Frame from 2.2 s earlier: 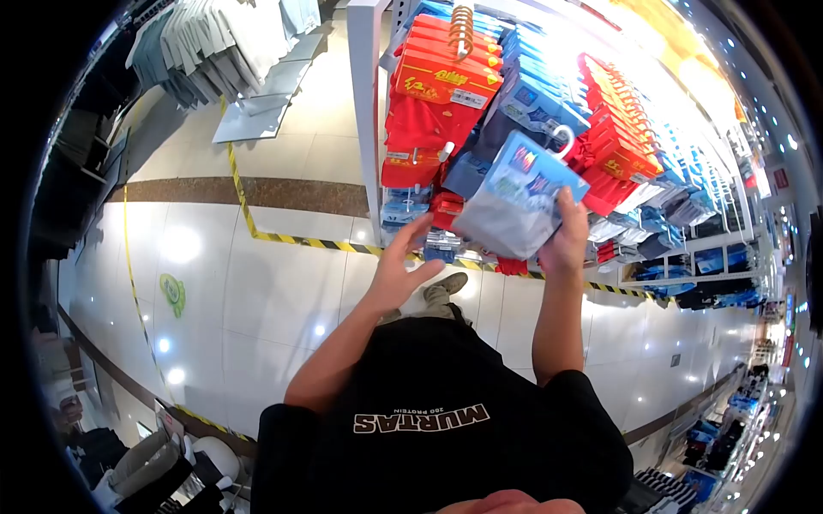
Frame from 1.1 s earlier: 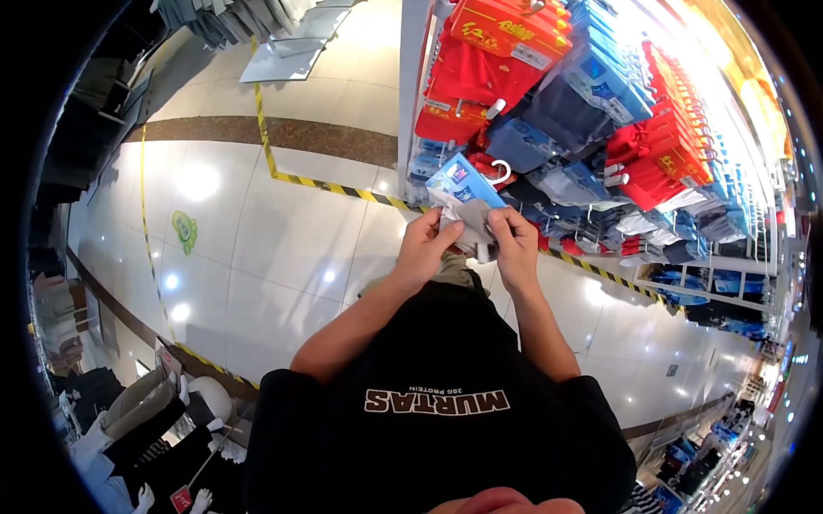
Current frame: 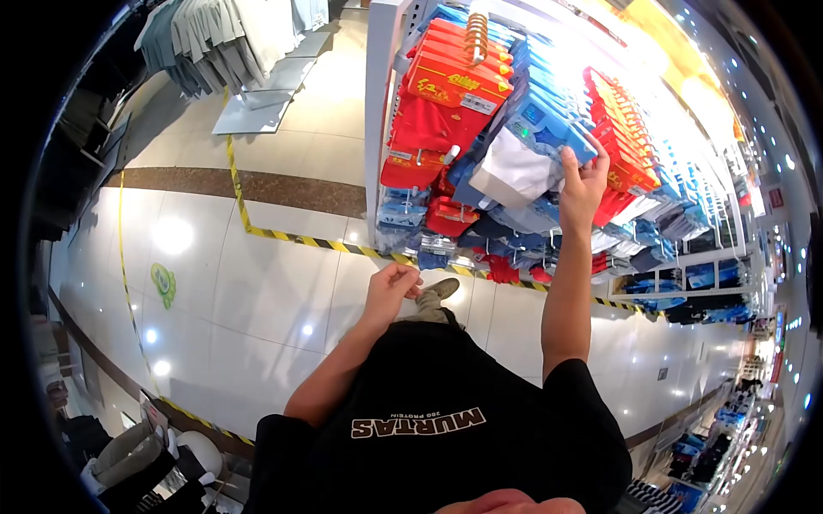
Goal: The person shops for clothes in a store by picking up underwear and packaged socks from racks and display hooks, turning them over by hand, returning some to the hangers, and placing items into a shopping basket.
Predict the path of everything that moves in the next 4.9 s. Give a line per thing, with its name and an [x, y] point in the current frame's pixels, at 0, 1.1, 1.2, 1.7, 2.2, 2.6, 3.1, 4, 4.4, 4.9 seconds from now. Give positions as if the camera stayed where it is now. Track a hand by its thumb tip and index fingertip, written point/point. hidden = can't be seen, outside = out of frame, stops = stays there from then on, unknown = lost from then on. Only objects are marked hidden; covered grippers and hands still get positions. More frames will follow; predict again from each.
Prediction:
red socks with orange-red header card: [441, 103] [445, 115] [446, 148] [431, 241] [422, 256] [426, 251] [468, 111] [448, 103] [448, 103] hidden
left hand: [413, 273]/[417, 274] [387, 272]/[395, 274] [381, 260]/[391, 254] [406, 264]/[418, 258] [408, 268]/[416, 260] [399, 277]/[408, 268] [381, 291]/[389, 294] [316, 220]/[320, 220] [382, 40]/[381, 30] [415, 60]/[417, 56]
right hand: [569, 150]/[587, 136] [489, 116]/[484, 103] [493, 139]/[486, 125] [449, 235]/[446, 223] [429, 266]/[426, 257] [447, 244]/[443, 237] [499, 112]/[496, 99] [360, 239]/[361, 217] [402, 176]/[407, 173] [407, 184]/[415, 186]

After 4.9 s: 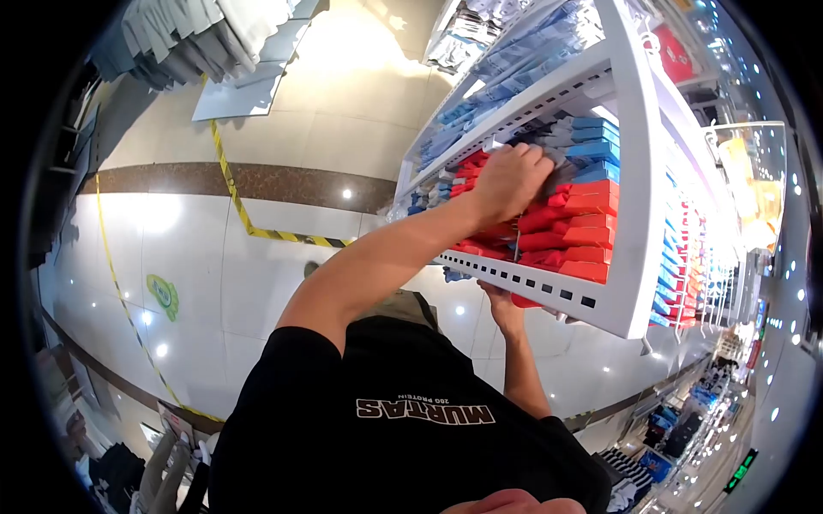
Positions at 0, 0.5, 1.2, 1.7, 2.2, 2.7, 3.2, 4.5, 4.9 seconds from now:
left hand: [540, 179]/[544, 173] [475, 188]/[480, 167] [224, 197]/[221, 208] [249, 134]/[245, 139] [278, 48]/[276, 53] [352, 6]/[350, 9] outside [534, 46]/[531, 48] [566, 66]/[562, 74]
right hand: [484, 284]/[487, 277] [405, 279]/[411, 269] [371, 250]/[373, 254] [356, 178]/[358, 182] [380, 77]/[379, 83] [385, 114]/[383, 121] [400, 51]/[400, 58] [482, 82]/[477, 86] [500, 90]/[497, 94]

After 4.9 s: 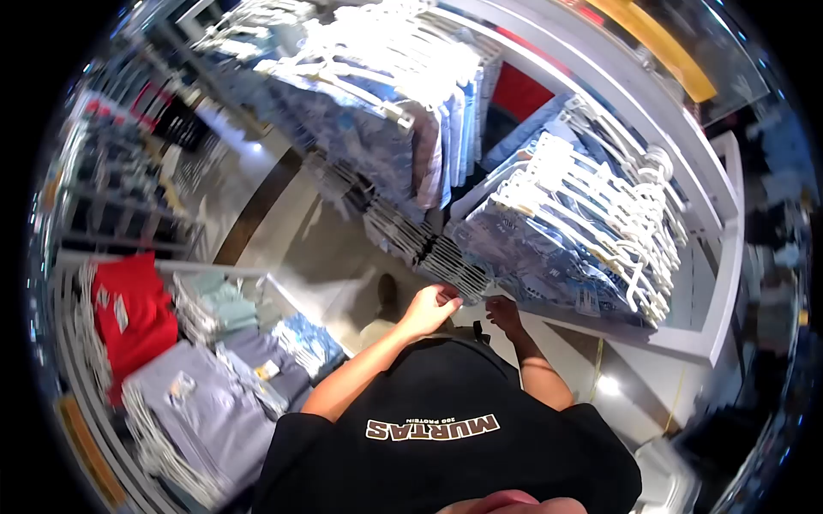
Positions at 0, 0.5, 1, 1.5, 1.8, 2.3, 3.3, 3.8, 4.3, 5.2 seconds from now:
blue leaf-print briefs on hanger: [540, 263] [540, 263] [540, 263] [514, 263] [531, 292] [536, 410] [537, 449] [532, 444] [502, 443] [507, 477]
blue letter-print briefs on hanger: hidden hidden hidden hidden [545, 253] [545, 253] [535, 290] [507, 310] [534, 354] [511, 385]
left hand: [459, 303]/[455, 295] [472, 244]/[466, 197] [450, 242]/[449, 247] [442, 288]/[442, 281] [435, 310]/[438, 299] [478, 231]/[475, 188] [547, 281]/[545, 272] [500, 286]/[510, 281] [512, 384]/[524, 370] [454, 416]/[454, 408]
right hand: [486, 304]/[485, 302] [535, 307]/[536, 304] [626, 315]/[643, 316] [604, 281]/[627, 280] [616, 312]/[631, 324] [631, 377]/[611, 356] [617, 384]/[598, 373] [617, 386]/[602, 380] [568, 357]/[598, 354] [599, 391]/[599, 365]

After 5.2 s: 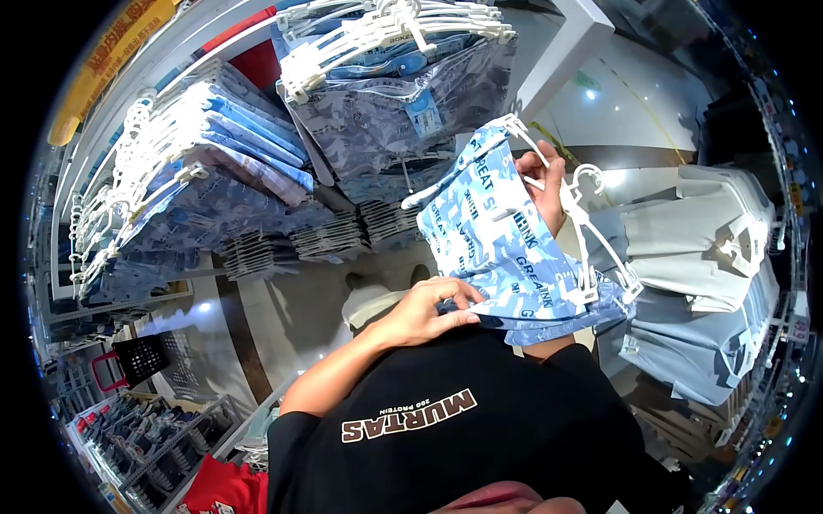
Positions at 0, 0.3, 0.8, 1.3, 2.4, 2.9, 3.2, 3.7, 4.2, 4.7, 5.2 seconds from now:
blue leaf-print briefs on hanger: [579, 319] [552, 327] [438, 213] [389, 164] [345, 161] stops
blue letter-print briefs on hanger: [495, 242] [492, 258] [416, 199] [340, 126] [345, 139] hidden hidden hidden hidden hidden hidden
blue leaf-print briefs on hanger: [193, 221] [193, 221] [193, 221] [193, 221] [193, 221] [193, 221] [193, 221] [184, 238] [230, 270] [280, 305] [277, 301]
left hand: [474, 316]/[466, 309] [437, 274]/[432, 274] [369, 272]/[391, 226] [351, 209]/[350, 203] [294, 270]/[298, 269] [252, 307]/[256, 306] [224, 317]/[228, 315] [192, 309]/[184, 298] [189, 358]/[183, 336] [243, 390]/[244, 366] [220, 368]/[217, 342]
right hand: [562, 164]/[538, 146] [517, 162]/[520, 168] [452, 118]/[483, 131] [429, 70]/[436, 52] [337, 276]/[334, 271] [169, 240]/[153, 222] [138, 235]/[129, 212] [128, 252]/[130, 241] [182, 258]/[182, 248] [183, 236]/[174, 263] [163, 248]/[168, 257]

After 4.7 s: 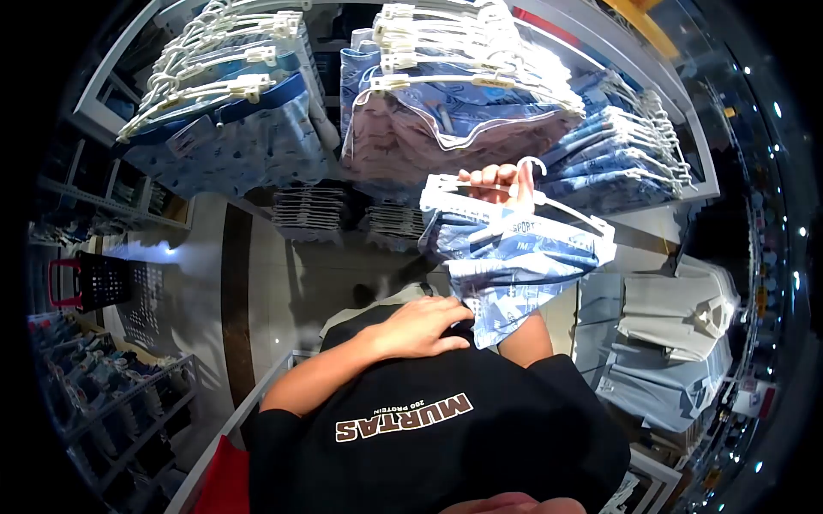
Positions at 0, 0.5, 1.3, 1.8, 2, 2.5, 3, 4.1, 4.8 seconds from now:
blue leaf-print briefs on hanger: [514, 267] [515, 262] [450, 164] [446, 236] [449, 259] [503, 253] [535, 231] [491, 239] [484, 240]
pale lavender patterned briefs on hanger: [431, 148] [431, 148] [365, 153] [398, 204] [381, 219] [440, 235] [507, 275] [472, 281] [470, 282]
left hand: [467, 346]/[468, 319] [458, 315]/[459, 283] [382, 261]/[379, 249] [348, 245]/[353, 228] [320, 229]/[332, 215] [392, 302]/[394, 288] [424, 300]/[425, 271] [425, 268]/[434, 260] [414, 266]/[431, 260]
right hand: [530, 163]/[506, 177] [510, 155]/[493, 165] [498, 91]/[517, 80] [528, 150]/[539, 144] [527, 173]/[532, 165] [526, 174]/[528, 161] [585, 183]/[556, 161] [525, 185]/[492, 178] [516, 186]/[484, 181]

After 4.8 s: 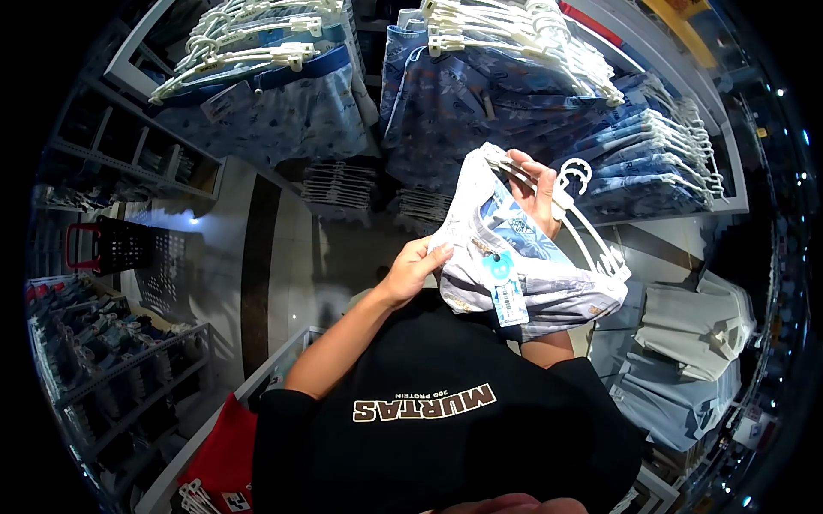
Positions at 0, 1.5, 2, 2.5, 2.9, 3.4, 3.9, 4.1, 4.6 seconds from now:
blue leaf-print briefs on hanger: [518, 229] [512, 231] [519, 239] [534, 253] [507, 253] [467, 289] [447, 228] [450, 215] [507, 244]
pale lavender patterned briefs on hanger: [504, 267] [498, 267] [500, 270] [507, 280] [501, 272] [448, 281] [427, 224] [417, 216] [467, 237]
left hand: [448, 246]/[464, 243] [459, 258]/[469, 253] [466, 272]/[472, 264] [468, 279]/[474, 271] [441, 239]/[444, 229] [457, 266]/[464, 270] [447, 239]/[454, 243] [454, 238]/[463, 246] [463, 267]/[464, 283]
right hand: [557, 175]/[526, 167] [544, 176]/[515, 170] [563, 190]/[528, 180] [578, 195]/[548, 187] [521, 185]/[498, 183] [442, 235]/[441, 221] [466, 210]/[467, 180] [465, 206]/[467, 195] [468, 234]/[435, 222]

